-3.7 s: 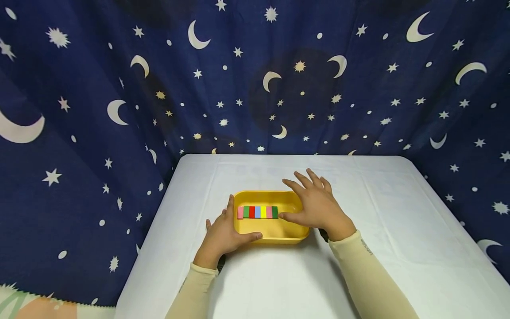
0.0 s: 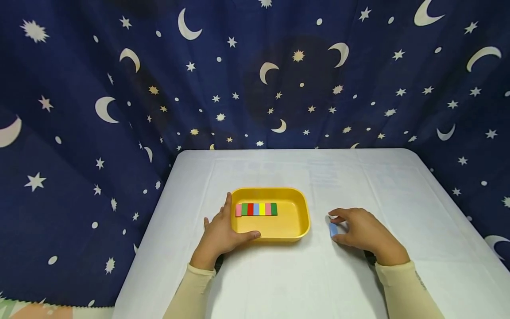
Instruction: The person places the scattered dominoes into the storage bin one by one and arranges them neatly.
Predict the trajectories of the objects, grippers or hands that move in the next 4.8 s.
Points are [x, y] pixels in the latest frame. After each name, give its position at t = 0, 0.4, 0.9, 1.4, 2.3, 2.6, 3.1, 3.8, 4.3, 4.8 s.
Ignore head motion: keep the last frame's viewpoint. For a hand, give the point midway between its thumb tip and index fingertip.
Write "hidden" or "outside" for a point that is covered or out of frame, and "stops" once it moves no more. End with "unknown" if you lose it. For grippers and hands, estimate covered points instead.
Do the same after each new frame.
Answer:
light blue domino: [333, 229] [328, 220] [314, 200] [292, 191] [262, 193] [260, 197] [264, 208] [278, 207] stops
right hand: [340, 227] [336, 219] [322, 198] [300, 191] [271, 194] [268, 197] [269, 207] [285, 204] stops

